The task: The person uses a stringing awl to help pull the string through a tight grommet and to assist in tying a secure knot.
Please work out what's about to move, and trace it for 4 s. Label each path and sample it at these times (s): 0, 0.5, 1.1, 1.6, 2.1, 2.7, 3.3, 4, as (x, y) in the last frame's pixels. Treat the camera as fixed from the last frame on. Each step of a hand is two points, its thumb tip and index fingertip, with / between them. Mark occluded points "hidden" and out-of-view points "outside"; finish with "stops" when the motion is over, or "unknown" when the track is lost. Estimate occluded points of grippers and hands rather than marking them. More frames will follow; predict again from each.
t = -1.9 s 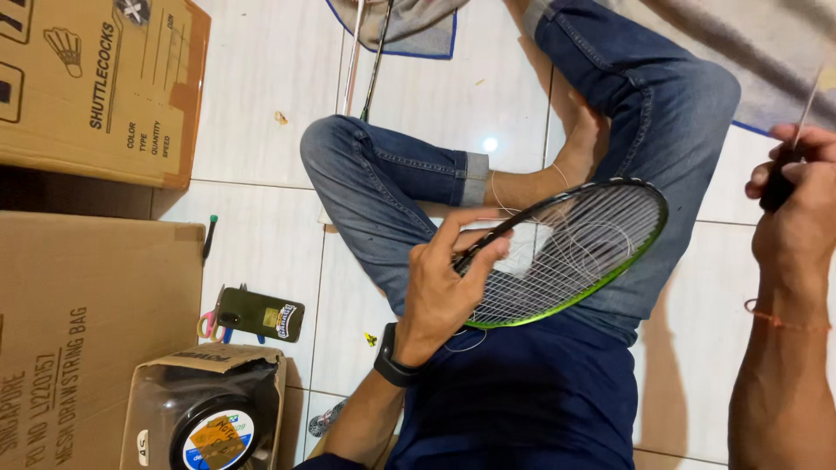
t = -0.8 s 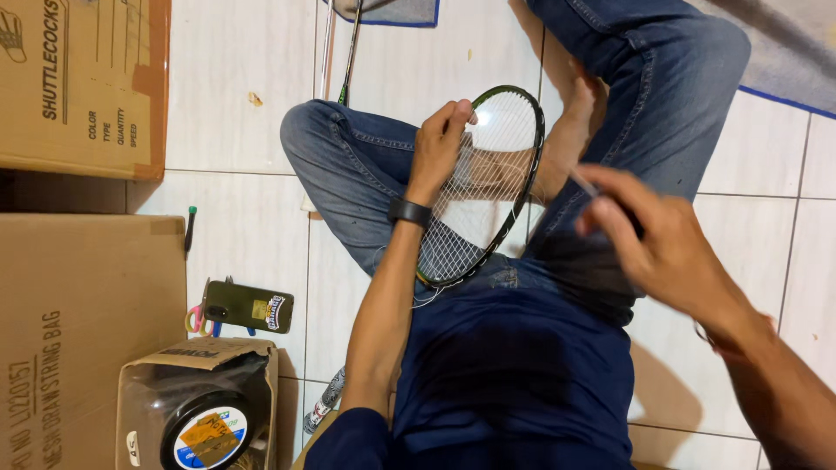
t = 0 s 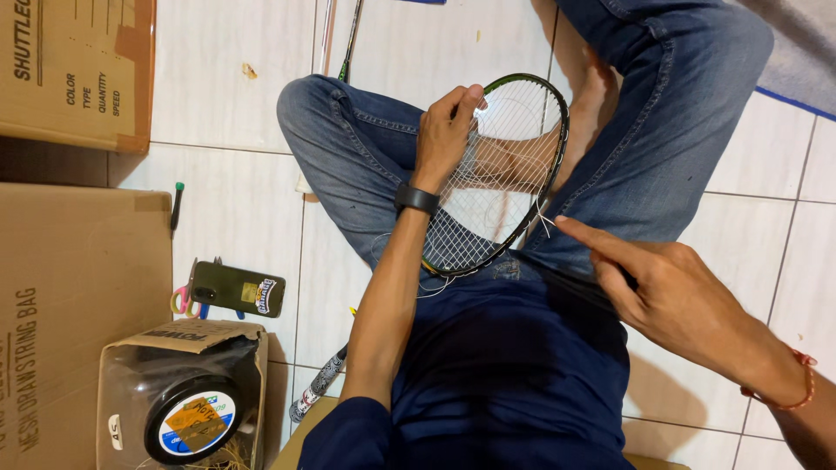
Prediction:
green and black badminton racket with white string: (496, 180) (497, 185) (486, 193) (489, 193) (484, 191) (480, 190) stops
black-handled stringing awl: (596, 251) (598, 249) (593, 253) (575, 262) (584, 261) (580, 260) (582, 257) (575, 249)
left hand: (478, 95)/(485, 123) (471, 100)/(475, 129) (473, 113)/(462, 133) (474, 109)/(474, 138) (496, 109)/(477, 108) (489, 110)/(468, 133) (486, 109)/(468, 130) (484, 108)/(468, 120)
right hand: (604, 273)/(563, 225) (597, 254)/(554, 230) (588, 261)/(558, 232) (588, 283)/(550, 237) (580, 269)/(548, 241) (594, 281)/(553, 232) (595, 276)/(558, 233) (573, 259)/(551, 229)

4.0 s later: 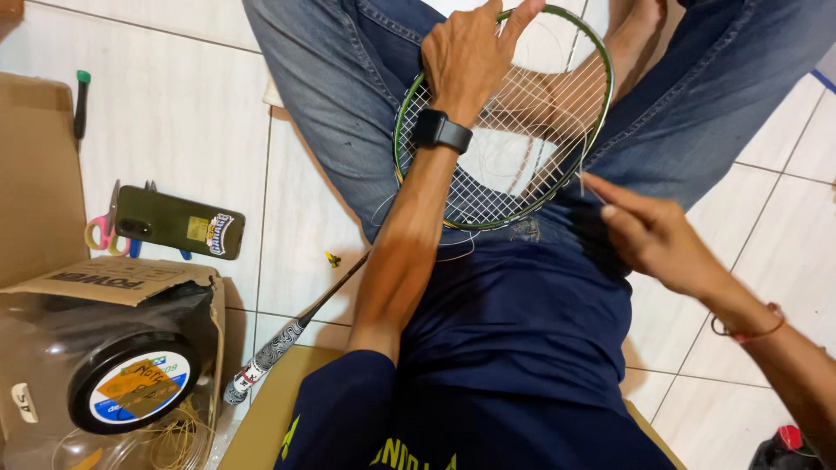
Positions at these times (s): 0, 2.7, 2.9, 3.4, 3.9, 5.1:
green and black badminton racket with white string: (503, 123) hidden hidden hidden (521, 137) (510, 116)
black-handled stringing awl: (611, 209) (609, 253) (610, 245) (611, 249) (612, 242) (603, 237)
right hand: (609, 220)/(585, 184) (620, 267)/(590, 222) (611, 264)/(586, 223) (604, 256)/(592, 216) (616, 254)/(588, 217) (600, 248)/(579, 207)

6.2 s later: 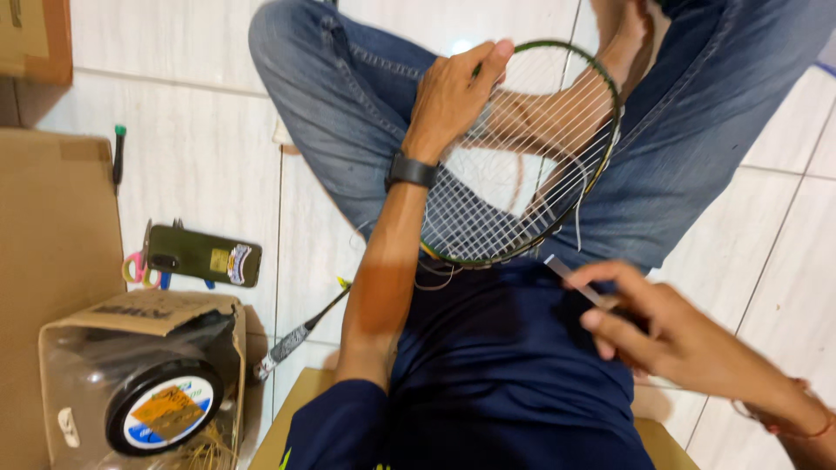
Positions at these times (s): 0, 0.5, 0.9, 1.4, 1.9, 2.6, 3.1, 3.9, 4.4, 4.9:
green and black badminton racket with white string: (515, 157) (515, 158) (514, 160) (529, 175) (511, 180) (510, 176) (506, 176) (506, 172) (506, 169) (514, 174)
black-handled stringing awl: (606, 304) (632, 267) (627, 265) (635, 288) (616, 276) (610, 267) (607, 269) (604, 260) (603, 262) (624, 283)
left hand: (507, 56)/(495, 96) (509, 52)/(500, 95) (509, 52)/(500, 93) (527, 71)/(517, 104) (544, 80)/(510, 112) (538, 80)/(512, 101) (537, 84)/(508, 106) (536, 86)/(510, 102) (536, 85)/(508, 98) (543, 84)/(508, 106)
right hand: (594, 319)/(567, 284) (619, 282)/(589, 225) (614, 277)/(585, 225) (630, 295)/(589, 257) (612, 285)/(583, 247) (606, 279)/(578, 239) (618, 295)/(586, 237) (601, 276)/(574, 238) (601, 281)/(577, 235) (626, 295)/(598, 271)

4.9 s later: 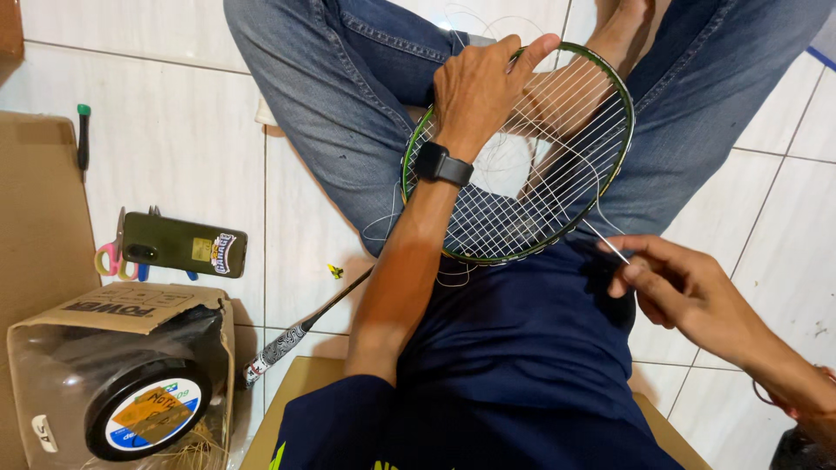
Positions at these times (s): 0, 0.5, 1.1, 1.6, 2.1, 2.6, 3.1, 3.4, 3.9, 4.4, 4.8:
green and black badminton racket with white string: (517, 154) (520, 154) (509, 153) (503, 155) (506, 153) (545, 157) (539, 150) (540, 148) (622, 155) (616, 141) (649, 161)
black-handled stringing awl: (630, 265) (634, 265) (620, 252) (607, 243) (611, 245) (636, 280) (692, 273) (743, 173) hidden hidden hidden
left hand: (552, 57)/(511, 82) (553, 57)/(510, 85) (543, 60)/(509, 77) (539, 57)/(508, 71) (537, 55)/(497, 85) (578, 52)/(517, 80) (550, 35)/(543, 31) (573, 167)/(551, 91) (578, 214)/(611, 159) (579, 97)/(600, 46) (622, 34)/(619, 52)
right hand: (632, 277)/(603, 254) (631, 274)/(602, 239) (616, 268)/(588, 223) (608, 252)/(577, 221) (612, 260)/(578, 227) (635, 295)/(606, 245) (713, 264)/(679, 244) (754, 172)/(754, 156) (816, 104)/outside (752, 30)/outside (770, 33)/(736, 16)

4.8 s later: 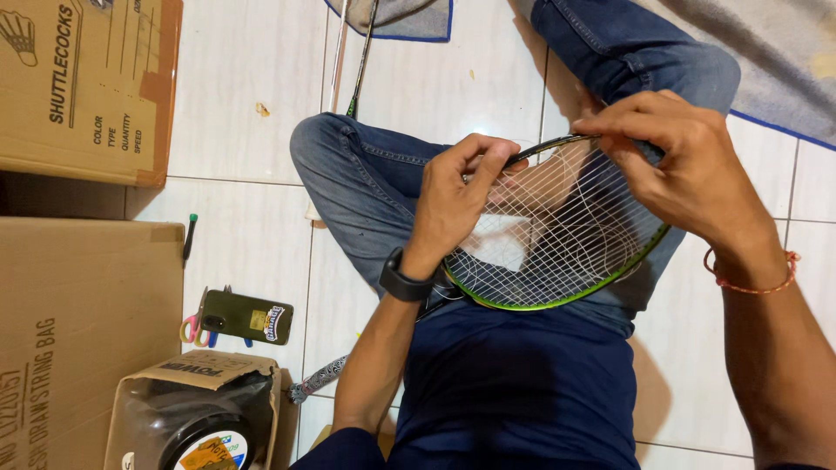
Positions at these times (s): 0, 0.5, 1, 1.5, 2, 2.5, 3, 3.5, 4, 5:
green and black badminton racket with white string: (551, 227) (577, 242) stops
left hand: (506, 153)/(519, 160) (532, 181)/(535, 171) (530, 179)/(531, 184) (537, 186)/(534, 193) (527, 187)/(533, 177) (529, 207)/(547, 188) (536, 205)/(548, 183) (520, 206)/(522, 188) (521, 205)/(523, 201) (552, 197)/(555, 187)
right hand: (607, 143)/(579, 136) (584, 188)/(546, 152) (578, 193)/(541, 147) (582, 191)/(544, 137) (577, 192)/(530, 145) (577, 190)/(530, 160) (573, 190)/(536, 157) (574, 195)/(533, 159) (577, 196)/(519, 146) (573, 196)/(525, 139)

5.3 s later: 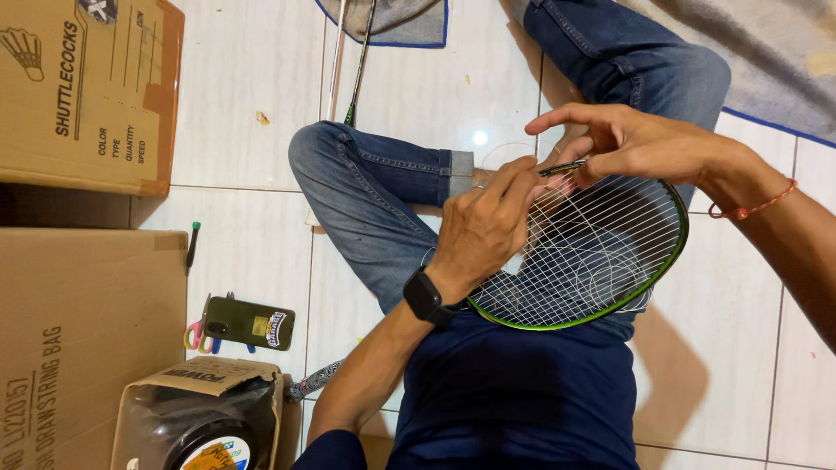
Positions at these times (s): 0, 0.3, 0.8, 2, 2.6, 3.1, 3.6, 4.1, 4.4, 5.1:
green and black badminton racket with white string: (570, 245) (570, 244) (562, 244) (554, 245) (554, 250) stops
left hand: (536, 193)/(536, 184) (534, 179)/(516, 182) (547, 174)/(536, 175) (526, 189)/(538, 176) (516, 196)/(530, 170) (514, 196)/(527, 173) (511, 198)/(522, 178) stops
right hand: (574, 191)/(527, 146) (576, 179)/(536, 158) (535, 182)/(546, 174) (558, 212)/(565, 217) (553, 211)/(563, 218) (550, 208)/(558, 217) (547, 204)/(554, 213) (543, 204)/(552, 211) stops

